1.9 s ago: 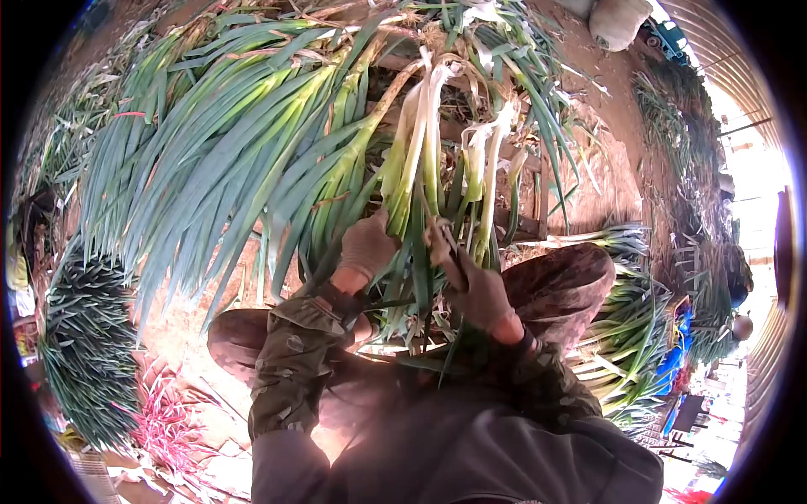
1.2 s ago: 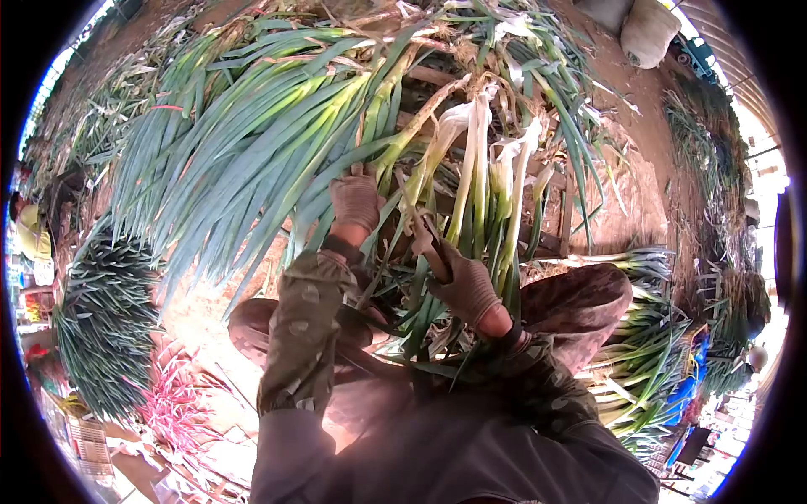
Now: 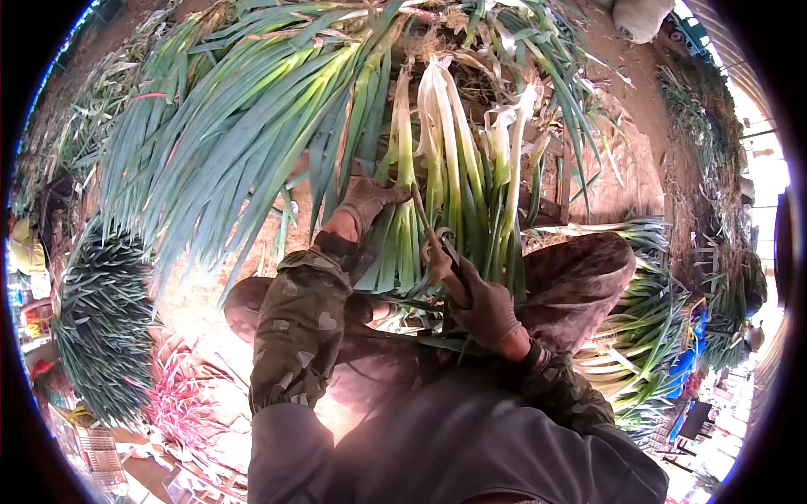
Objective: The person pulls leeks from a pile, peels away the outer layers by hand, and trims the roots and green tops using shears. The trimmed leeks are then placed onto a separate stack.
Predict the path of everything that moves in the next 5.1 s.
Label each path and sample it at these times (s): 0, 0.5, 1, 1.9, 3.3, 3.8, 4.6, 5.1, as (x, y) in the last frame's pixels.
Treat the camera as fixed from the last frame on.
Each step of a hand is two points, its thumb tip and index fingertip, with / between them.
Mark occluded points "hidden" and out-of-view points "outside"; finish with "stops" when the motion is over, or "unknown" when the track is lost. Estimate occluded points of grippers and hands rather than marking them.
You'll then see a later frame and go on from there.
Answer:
metal shears: (438, 252) (432, 248) (426, 210) (408, 106) (426, 105) (474, 113) (489, 213) (502, 233)
long leek with green leaves: (405, 180) (398, 182) (401, 179) (401, 170) (416, 178) (443, 175) (451, 167) (455, 187)
left hand: (408, 195)/(401, 185) (402, 193)/(394, 195) (408, 196)/(402, 190) (408, 199)/(401, 200) (414, 211)/(417, 195) (437, 213)/(436, 196) (451, 188)/(439, 174) (456, 206)/(445, 196)
right hand: (455, 300)/(462, 260) (449, 291)/(455, 255) (442, 251)/(449, 215) (412, 133)/(423, 121) (426, 128)/(437, 119) (472, 144)/(484, 134) (487, 260)/(502, 219) (501, 278)/(512, 243)

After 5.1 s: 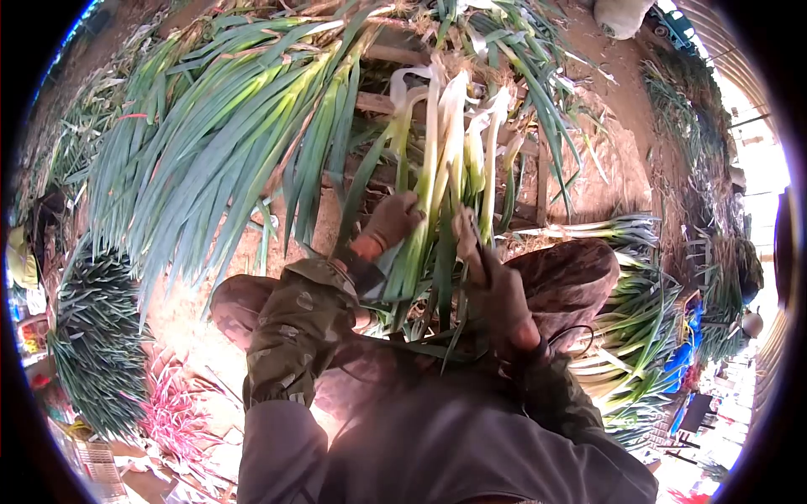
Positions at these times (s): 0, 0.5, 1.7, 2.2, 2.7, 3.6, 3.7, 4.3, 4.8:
metal shears: (468, 239) (396, 202) (388, 236) (385, 181) (393, 133) (390, 81) (391, 80) (396, 101) (434, 180)
long leek with green leaves: (424, 195) (407, 193) (407, 193) (407, 193) (407, 193) (407, 193) (407, 193) (407, 193) hidden
slender leek with green leaves: (340, 78) (333, 93) (365, 185) (366, 182) (365, 173) (362, 165) (362, 166) (362, 172) (408, 195)
left hand: (425, 215)/(413, 205) (321, 138)/(308, 119) (375, 251)/(346, 225) (379, 251)/(346, 224) (381, 252)/(345, 216) (365, 240)/(357, 225) (364, 240)/(359, 230) (362, 238)/(358, 229) (405, 277)/(394, 261)
right hand: (468, 286)/(479, 249) (407, 255)/(412, 210) (404, 284)/(418, 234) (390, 219)/(405, 181) (395, 163)/(405, 134) (387, 103)/(397, 95) (386, 103)/(394, 94) (391, 127)/(399, 111) (426, 221)/(434, 183)

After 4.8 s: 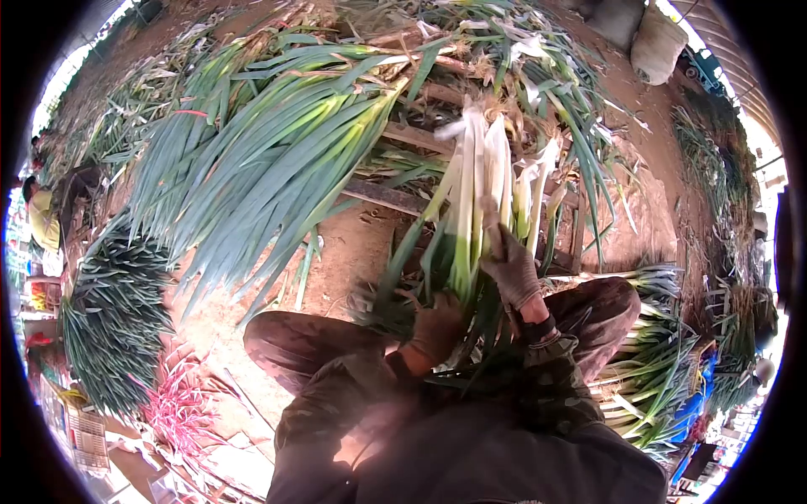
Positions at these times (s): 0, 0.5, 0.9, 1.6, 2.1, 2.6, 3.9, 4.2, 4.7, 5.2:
metal shears: (490, 224) (441, 239) (460, 239) (446, 282) (432, 224) (426, 173) (441, 236) (447, 240) (452, 207) (486, 206)
slender leek with green leaves: (464, 236) (484, 228) stops
thick leek with green leaves: (375, 120) (369, 121) (391, 145) (413, 210) (406, 209) (404, 203) (405, 208) (406, 216) (410, 220) (431, 238)
left hand: (449, 310)/(441, 295) (345, 146)/(341, 127) (378, 197)/(361, 159) (414, 269)/(394, 236) (404, 271)/(385, 233) (398, 275)/(379, 237) (397, 280)/(381, 242) (397, 284)/(380, 246) (403, 287)/(386, 249) (424, 307)/(411, 269)
right hand: (480, 262)/(489, 227) (445, 286)/(452, 242) (463, 290)/(474, 243) (452, 327)/(469, 279) (435, 262)/(450, 222) (428, 205)/(438, 177) (450, 275)/(460, 232) (452, 279)/(466, 236) (453, 247)/(463, 211) (483, 241)/(493, 206)

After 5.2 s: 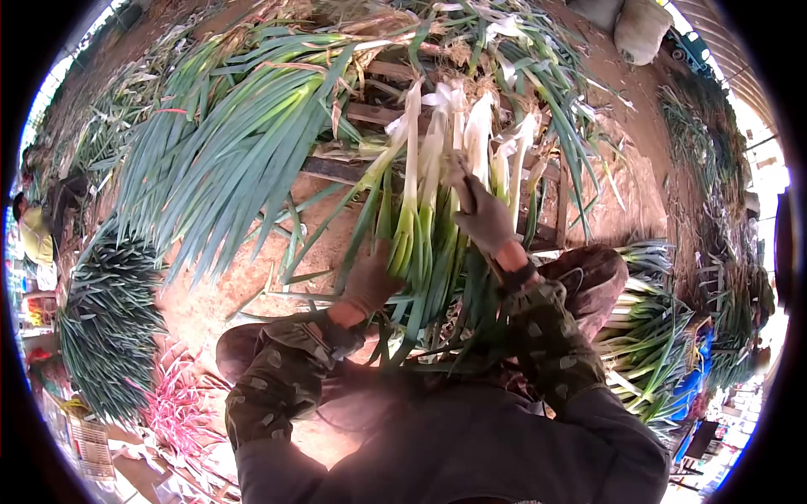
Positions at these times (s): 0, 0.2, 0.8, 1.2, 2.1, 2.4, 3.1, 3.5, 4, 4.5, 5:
metal shears: (460, 179) (516, 214) (537, 229) stops
slender leek with green leaves: (454, 208) (454, 208) (454, 208) (454, 208) (471, 209) (534, 203) (584, 197) (562, 196) (550, 218) (499, 199) (486, 195)
thick leek with green leaves: (407, 214) (405, 215) (402, 184) (385, 176) (473, 234) (545, 210) (600, 189) (597, 189) (606, 227) (552, 220) (551, 224)
leek outer layer with leaves: hidden hidden hidden hidden hidden hidden (539, 144) (535, 127) outside hidden hidden
left hand: (403, 284)/(388, 246) (401, 266)/(386, 237) (408, 195)/(400, 191) (392, 193)/(387, 179) (475, 268)/(460, 245) (440, 157)/(431, 149) (404, 80)/(403, 64) (591, 96)/(588, 84) outside (574, 41)/(545, 7) (570, 32)/(558, 15)
right hand: (458, 213)/(467, 179) (507, 244)/(529, 210) (461, 227)/(468, 219) (412, 208)/(431, 195) (475, 190)/(463, 190) (537, 191)/(532, 191) (582, 199)/(577, 196) (573, 202)/(567, 192) (571, 252)/(568, 232) (522, 214)/(532, 202) (519, 216)/(526, 188)

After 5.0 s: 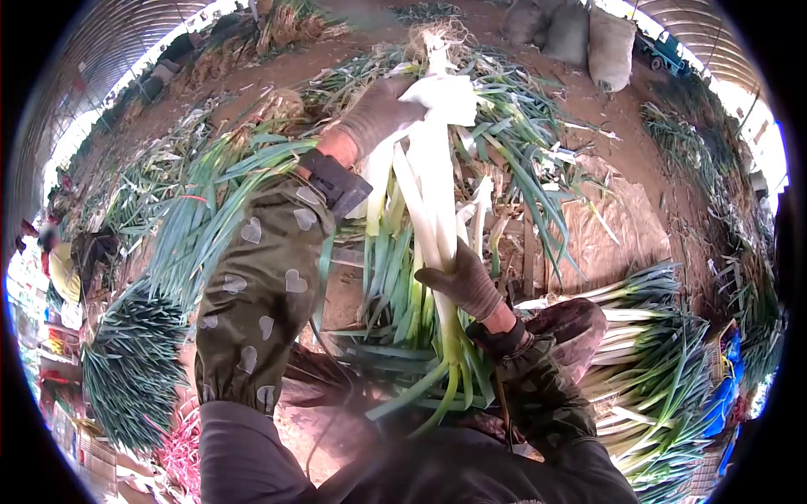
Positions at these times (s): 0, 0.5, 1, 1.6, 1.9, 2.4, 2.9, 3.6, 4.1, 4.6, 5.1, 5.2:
slender leek with green leaves: (431, 258) (370, 272) (370, 272) (370, 272) (370, 272) (370, 272) (370, 272) (345, 221) (485, 269) (517, 286) (568, 299) (572, 299)
thick leek with green leaves: (446, 271) (453, 244) (458, 250) (484, 256) (480, 258) (489, 255) (512, 283) (516, 243) (490, 267) (507, 289) (533, 291) (531, 285)
wide leek outer layer with leaves: (381, 170) (329, 154) (308, 213) (377, 69) hidden hidden hidden hidden hidden hidden hidden hidden
single leek leaf with white base: hidden hidden hidden hidden hidden (474, 251) (394, 181) (364, 206) stops
left hand: (428, 111)/(429, 96) (346, 57)/(353, 44) (376, 184)/(378, 189) (447, 61)/(432, 34) (510, 231)/(499, 221) (485, 240)/(476, 239) (359, 98)/(352, 111) (358, 230)/(351, 222) (474, 302)/(469, 275) (500, 338)/(502, 324) (534, 332)/(530, 318) (556, 339)/(548, 320)
right hand: (419, 269)/(435, 246) (450, 262)/(455, 255) (444, 251)/(442, 255) (479, 267)/(481, 261) (475, 276)/(476, 269) (474, 265)/(475, 249) (498, 270)/(494, 268) (503, 228)/(499, 237) (529, 189)/(510, 199) (664, 146)/(647, 143) (654, 253)/(661, 220) (682, 255)/(693, 224)

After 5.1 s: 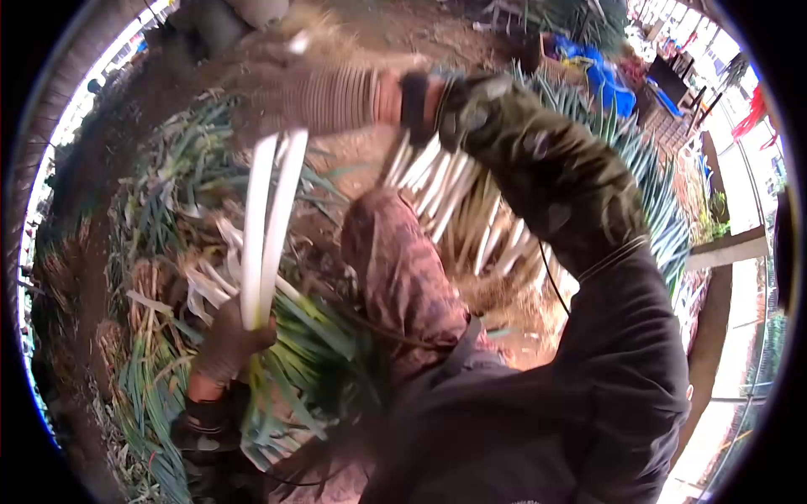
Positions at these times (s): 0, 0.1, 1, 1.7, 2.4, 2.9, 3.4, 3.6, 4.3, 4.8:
slender leek with green leaves: (251, 283) (250, 281) (479, 165) (479, 165) (479, 165) (479, 165) (479, 165) hidden hidden hidden
thick leek with green leaves: (267, 283) (260, 283) (450, 145) (450, 145) (450, 145) (450, 145) (450, 145) hidden hidden hidden
white leek with bushy roots: (569, 195) (569, 195) (569, 195) (570, 217) (468, 225) (492, 186) (536, 179) (538, 169) hidden hidden
leek with loose white skin: hidden hidden hidden hidden hidden hidden hidden hidden (268, 329) (267, 349)
small white strip of leek skin: hidden hidden hidden hidden (453, 247) (106, 272) (218, 405) (204, 419) (163, 458) (163, 458)
left hand: (272, 326)/(267, 316) (272, 323)/(261, 313) (277, 377)/(264, 359) (298, 331)/(290, 317) (453, 245)/(453, 250) (148, 269)/(154, 265) (198, 404)/(204, 403) (168, 439)/(161, 435) (286, 344)/(279, 355) (309, 375)/(294, 379)
right hand: (290, 133)/(239, 123) (320, 91)/(283, 68) (486, 203)/(501, 196) (560, 203)/(556, 203) (461, 208)/(456, 215) (478, 169)/(475, 174) (530, 179)/(550, 187) (536, 194)/(536, 189) (345, 201)/(337, 192) (225, 329)/(233, 332)

